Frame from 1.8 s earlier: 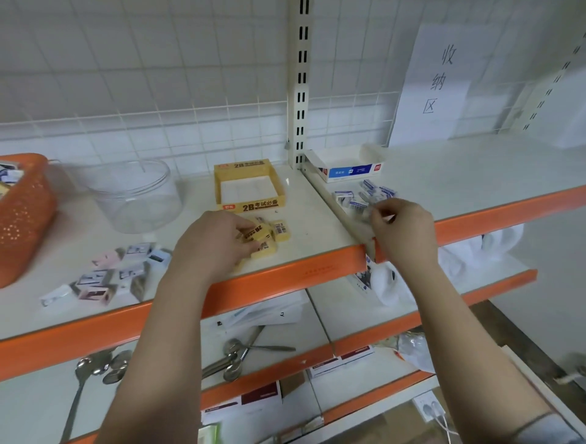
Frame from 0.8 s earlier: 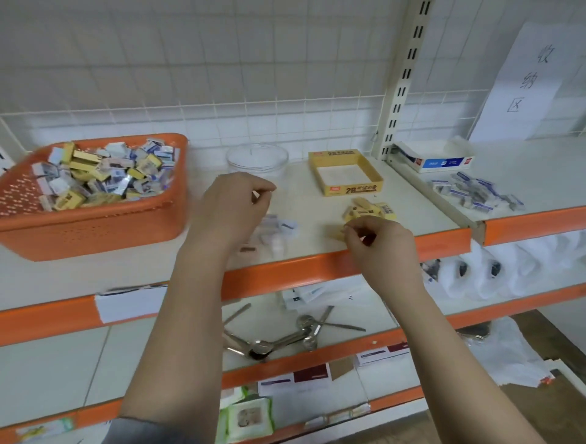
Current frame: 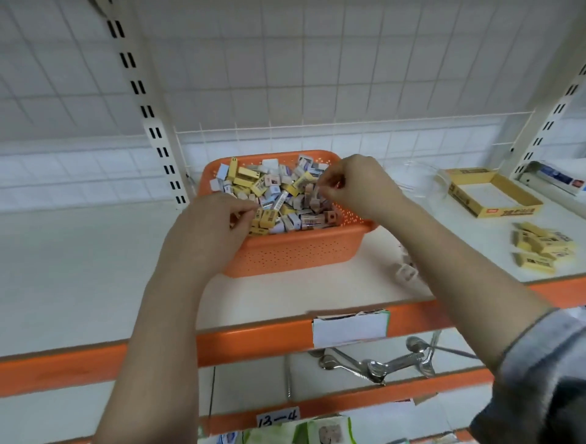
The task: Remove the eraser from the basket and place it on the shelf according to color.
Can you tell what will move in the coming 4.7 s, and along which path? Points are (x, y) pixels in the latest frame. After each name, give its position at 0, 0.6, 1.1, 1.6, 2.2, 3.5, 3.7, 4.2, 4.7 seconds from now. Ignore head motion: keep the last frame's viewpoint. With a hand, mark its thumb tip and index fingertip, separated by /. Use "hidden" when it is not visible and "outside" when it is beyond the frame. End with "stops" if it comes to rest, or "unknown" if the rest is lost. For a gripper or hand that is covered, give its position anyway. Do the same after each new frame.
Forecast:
white eraser with blue sleeve: hidden hidden hidden (350, 178) (383, 166) (523, 213) outside outside outside
white eraser with blue sleeve: hidden hidden hidden (328, 226) (331, 223) (421, 199) (533, 217) outside outside
left hand: (250, 205)/(260, 198) (234, 203)/(242, 197) (240, 200)/(248, 194) (295, 199)/(297, 200) (319, 223)/(324, 221) (403, 211)/(401, 196) (493, 222)/(494, 211) outside outside
right hand: (320, 187)/(318, 189) (307, 216)/(314, 204) (310, 224)/(317, 207) (345, 181)/(352, 187) (378, 168)/(381, 175) (503, 217)/(508, 212) outside outside outside

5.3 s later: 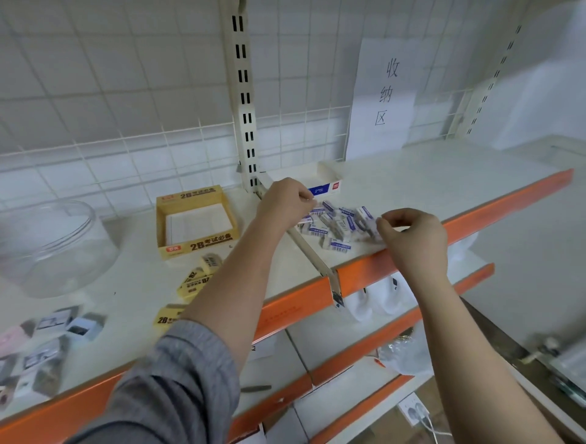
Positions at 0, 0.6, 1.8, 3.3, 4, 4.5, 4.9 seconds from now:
left hand: (314, 200)/(312, 200) (172, 244)/(191, 247) outside outside outside outside outside
right hand: (383, 217)/(380, 218) (286, 266)/(278, 266) outside outside outside outside outside

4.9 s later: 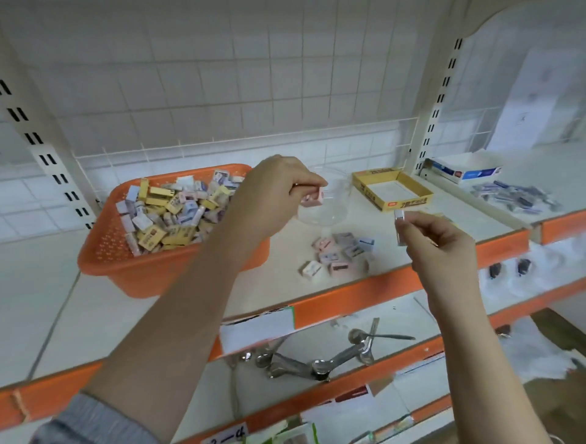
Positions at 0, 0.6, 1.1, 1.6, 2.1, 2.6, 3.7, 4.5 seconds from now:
white eraser with blue sleeve: (400, 227) (479, 223) (547, 201) (548, 205) hidden hidden hidden hidden
pink eraser: (312, 197) (337, 223) (353, 240) (353, 240) hidden hidden hidden hidden
yellow 2B eraser: hidden hidden hidden hidden hidden hidden (182, 234) (192, 175)
left hand: (308, 185)/(325, 181) (345, 230)/(348, 225) (458, 221)/(461, 220) (477, 221)/(480, 221) (439, 198)/(442, 195) (228, 182)/(237, 179) (93, 207)/(112, 200) (146, 208)/(158, 200)
right hand: (399, 221)/(395, 219) (477, 223)/(476, 225) (548, 200)/(545, 205) (549, 197)/(572, 203) (506, 172)/(498, 178) (334, 189)/(326, 194) (190, 233)/(167, 230) (194, 191)/(200, 177)

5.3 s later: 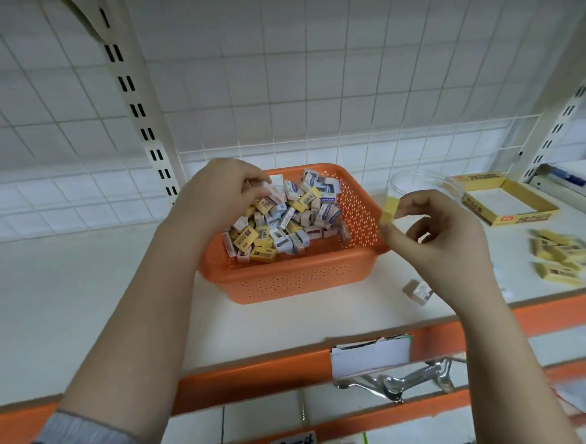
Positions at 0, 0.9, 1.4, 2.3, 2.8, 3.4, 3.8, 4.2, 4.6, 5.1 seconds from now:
yellow 2B eraser: (389, 210) outside outside outside outside hidden hidden hidden hidden hidden
white eraser with blue sleeve: (274, 191) outside outside hidden hidden hidden hidden hidden hidden hidden
yellow 2B eraser: (264, 255) (264, 255) (264, 255) (264, 255) (264, 255) (264, 255) (264, 255) (264, 255) (258, 252) (290, 213)
left hand: (268, 182)/(272, 173) outside outside (577, 188)/(572, 205) (551, 208)/(547, 210) (402, 195)/(406, 203) (233, 194)/(245, 198) (211, 206)/(224, 207) (191, 210)/(206, 220) (225, 193)/(235, 186)
right hand: (377, 226)/(395, 212) outside outside outside outside (526, 230)/(513, 224) (353, 214)/(344, 209) (280, 238)/(275, 232) (265, 251)/(274, 245) (292, 217)/(303, 209)

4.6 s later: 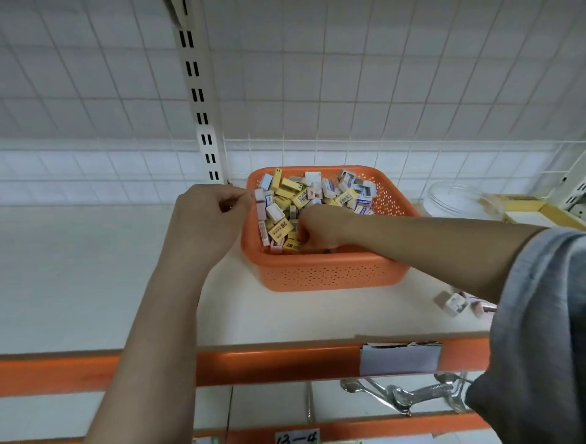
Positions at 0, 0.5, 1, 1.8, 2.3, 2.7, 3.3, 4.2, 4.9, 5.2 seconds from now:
yellow 2B eraser: (293, 244) (332, 209) (402, 206) (508, 230) outside outside (569, 260) stops
white eraser with printed label: (275, 213) (275, 213) (279, 213) (379, 206) (515, 276) (512, 279) hidden hidden hidden hidden
left hand: (244, 194)/(257, 206) (272, 183)/(281, 177) (270, 221)/(287, 210) (392, 212)/(383, 198) (522, 278)/(504, 251) (519, 281)/(497, 261) (572, 265)/(557, 252) (313, 188)/(317, 183) (277, 206)/(285, 200) (278, 207)/(284, 201)
right hand: (299, 245)/(309, 240) (333, 214)/(343, 208) (398, 218)/(407, 212) (498, 240)/(513, 240) outside outside outside/(580, 254) (397, 189)/(389, 185) (334, 241)/(326, 244) (332, 242)/(324, 243)

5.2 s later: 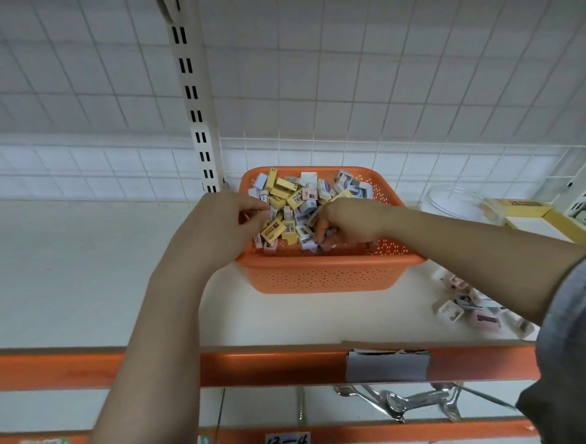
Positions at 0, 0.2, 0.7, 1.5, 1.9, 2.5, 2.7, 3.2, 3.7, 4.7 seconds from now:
white eraser with blue sleeve: hidden hidden (351, 197) (429, 221) (579, 254) outside outside outside hidden hidden
pale eraser with dark label: hidden hidden hidden (323, 221) (455, 225) (511, 291) (544, 282) (502, 301) (502, 301) hidden
left hand: (267, 207)/(274, 202) (267, 208)/(274, 202) (300, 214)/(306, 210) (324, 227)/(325, 214) (459, 230)/(453, 218) (526, 297)/(520, 284) (558, 278)/(543, 265) outside outside (280, 195)/(287, 193)
right hand: (325, 244)/(317, 244) (318, 231)/(306, 234) (352, 199)/(348, 193) (432, 228)/(439, 219) (584, 261)/outside outside outside outside outside (355, 185)/(347, 185)

